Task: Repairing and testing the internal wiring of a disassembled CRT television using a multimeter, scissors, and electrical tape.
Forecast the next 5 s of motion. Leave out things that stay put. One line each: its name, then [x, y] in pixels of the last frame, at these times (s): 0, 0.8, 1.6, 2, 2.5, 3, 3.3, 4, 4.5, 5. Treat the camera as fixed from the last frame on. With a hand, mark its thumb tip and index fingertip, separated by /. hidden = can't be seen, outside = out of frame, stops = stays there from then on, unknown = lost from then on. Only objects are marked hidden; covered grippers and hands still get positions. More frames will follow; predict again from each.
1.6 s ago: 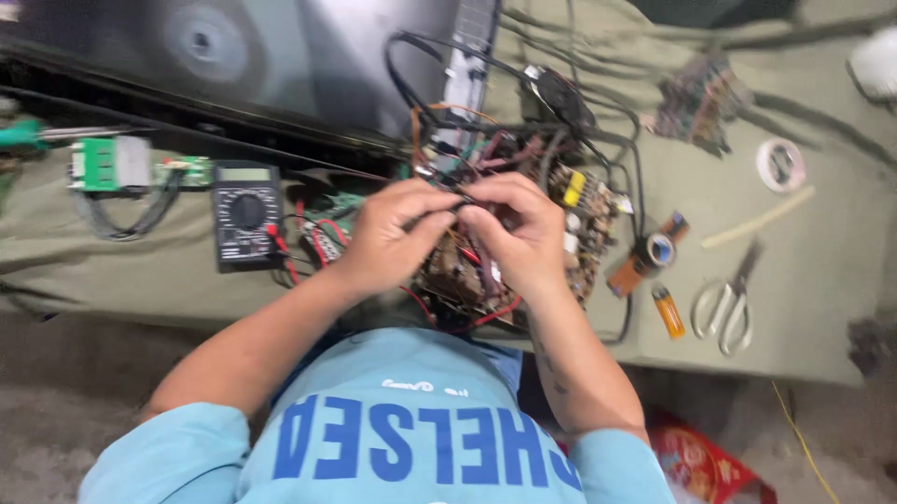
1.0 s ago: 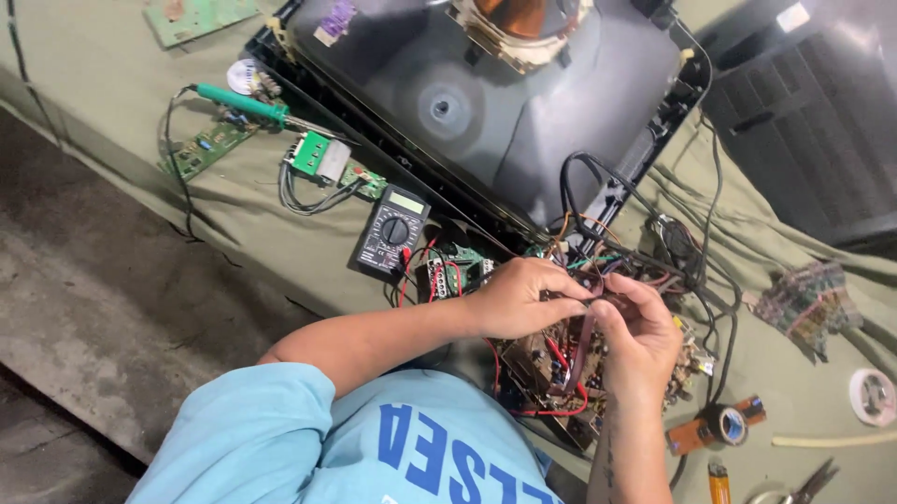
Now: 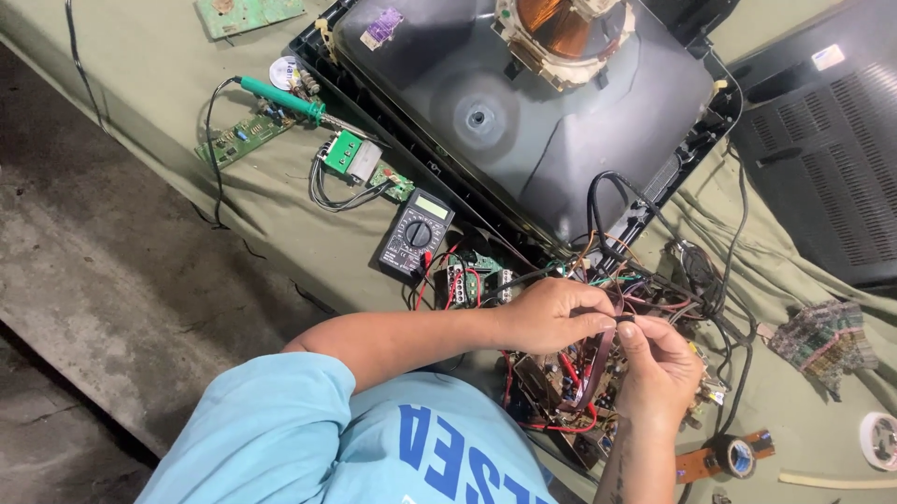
thin dark wire: [619, 319] [613, 326] [599, 346] [596, 360] [593, 365] [600, 365] [604, 367] [606, 345] [607, 335] [617, 338]
left hand: [613, 322]/[609, 336] [600, 328]/[605, 335] [597, 351]/[584, 356] [593, 361]/[569, 356] [591, 368]/[570, 363] [595, 362]/[581, 366] [598, 356]/[588, 373] [598, 337]/[602, 353] [606, 336]/[603, 334] [611, 344]/[596, 342]
right hand: [623, 327]/[634, 319] [608, 326]/[619, 325] [622, 340]/[606, 339] [600, 366]/[598, 358] [597, 364]/[595, 368] [604, 362]/[600, 367] [607, 369]/[607, 370] [623, 356]/[609, 347] [613, 345]/[606, 341] [625, 344]/[612, 357]

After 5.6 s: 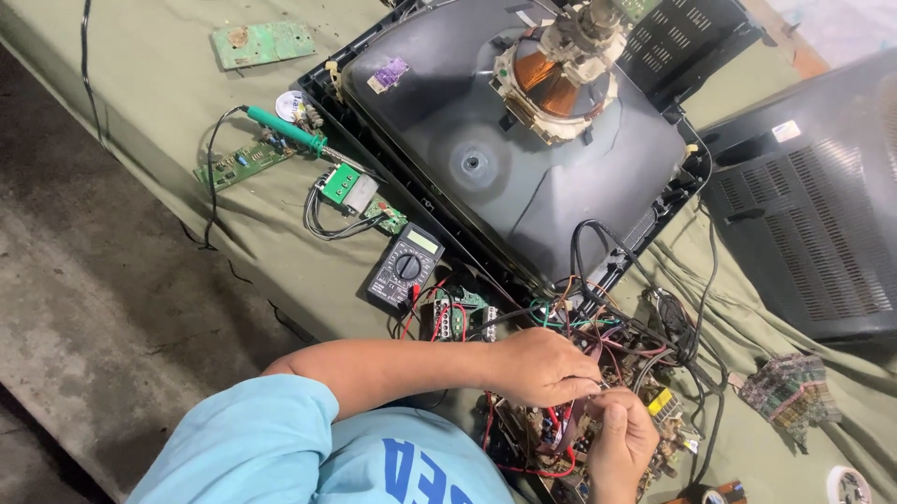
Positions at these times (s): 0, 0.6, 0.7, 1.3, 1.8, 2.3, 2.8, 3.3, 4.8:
thin dark wire: [600, 389] [589, 343] [587, 339] [575, 355] [567, 352] [569, 357] [553, 367] hidden hidden
left hand: [594, 386]/[578, 392] [559, 289]/[584, 285] [555, 278]/[582, 276] [567, 282]/[580, 294] [565, 272]/[571, 285] [573, 291]/[582, 292] [555, 305]/[558, 319] [549, 265]/[554, 243] [555, 137]/[525, 48]
right hand: [615, 403]/[593, 406] [605, 403]/[593, 413] [601, 404]/[589, 414] [573, 430]/[562, 447] [561, 425]/[553, 440] [557, 428]/[550, 439] [542, 427]/[536, 437] [535, 425]/[530, 436] unknown

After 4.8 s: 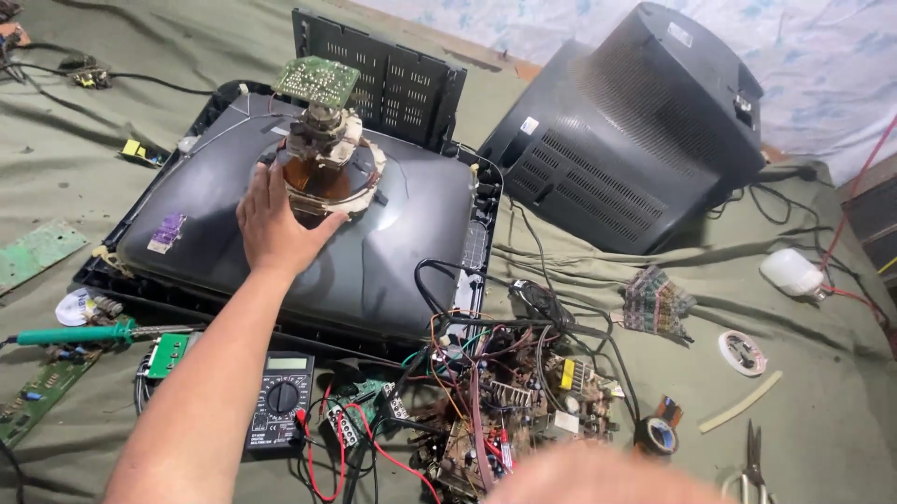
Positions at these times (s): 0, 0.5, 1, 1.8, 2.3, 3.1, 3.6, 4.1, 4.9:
left hand: [344, 218]/[276, 164] [343, 226]/[278, 167] [340, 222]/[279, 168] [476, 393]/[471, 322] [504, 415]/[499, 385] [475, 409]/[484, 400] [480, 410]/[481, 400] [481, 414]/[478, 402] [453, 426]/[460, 407]

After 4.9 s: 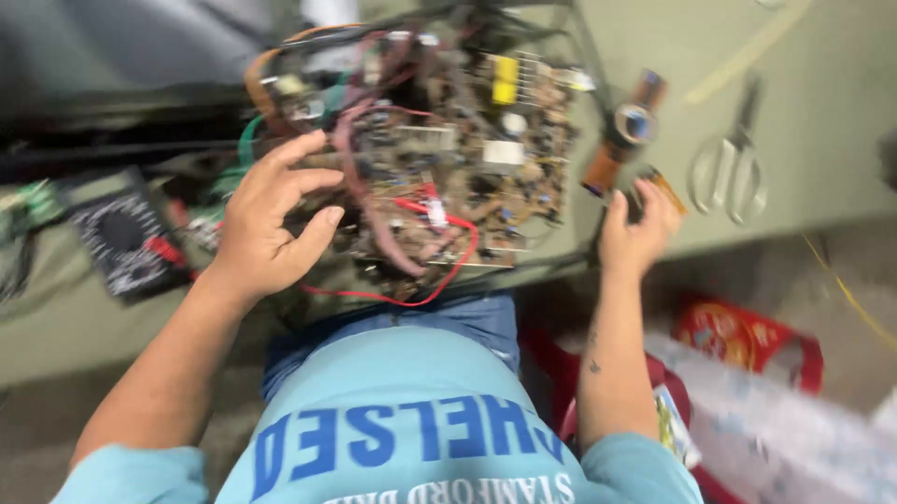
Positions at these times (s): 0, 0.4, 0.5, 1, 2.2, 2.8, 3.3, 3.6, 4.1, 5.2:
black multimeter probe: hidden [336, 216] [336, 216] [336, 216] [336, 216] [317, 237] [192, 190] [190, 233] hidden [562, 214]
left hand: [333, 209]/[335, 179] [108, 270]/[98, 257] [101, 274]/[80, 262] [52, 270]/[21, 262] [292, 325]/[275, 322] [172, 299]/[173, 307] [19, 336]/[83, 325] [150, 431]/[163, 398] [345, 471]/[303, 427] [358, 315]/[344, 309]
right hand: [620, 195]/[634, 187] [606, 203]/[614, 193] [608, 203]/[614, 195] [606, 203]/[611, 196] [601, 199]/[609, 197] [605, 203]/[609, 195] [606, 204]/[609, 196] [597, 224]/[600, 215] [349, 345]/[332, 307] [596, 275]/[596, 242]

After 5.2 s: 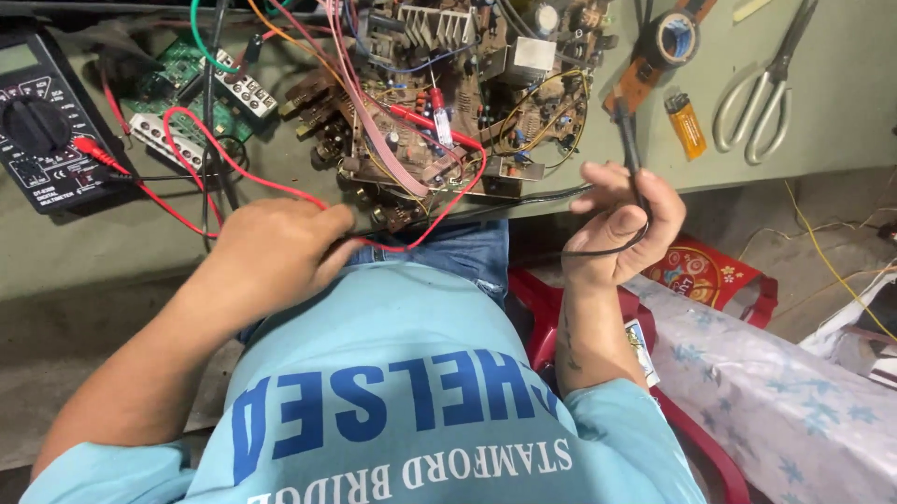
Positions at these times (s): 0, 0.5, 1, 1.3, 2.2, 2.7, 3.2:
black multimeter probe: [626, 140] [460, 144] [435, 123] [531, 125] [468, 136] [462, 77] [378, 85]
red multimeter probe: [425, 125] [425, 125] [413, 136] [477, 147] [423, 87] [374, 106] [244, 15]
left hand: [353, 248]/[335, 240] [257, 311]/[241, 301] [333, 330]/[333, 299] [281, 257]/[281, 213] [431, 158]/[451, 103] [380, 92]/[396, 42] outside
right hand: [640, 217]/[643, 178] [428, 236]/[463, 189] [442, 183]/[449, 175] [514, 189]/[520, 190] [433, 215]/[435, 207] [458, 151]/[449, 121] [728, 151]/[743, 94]

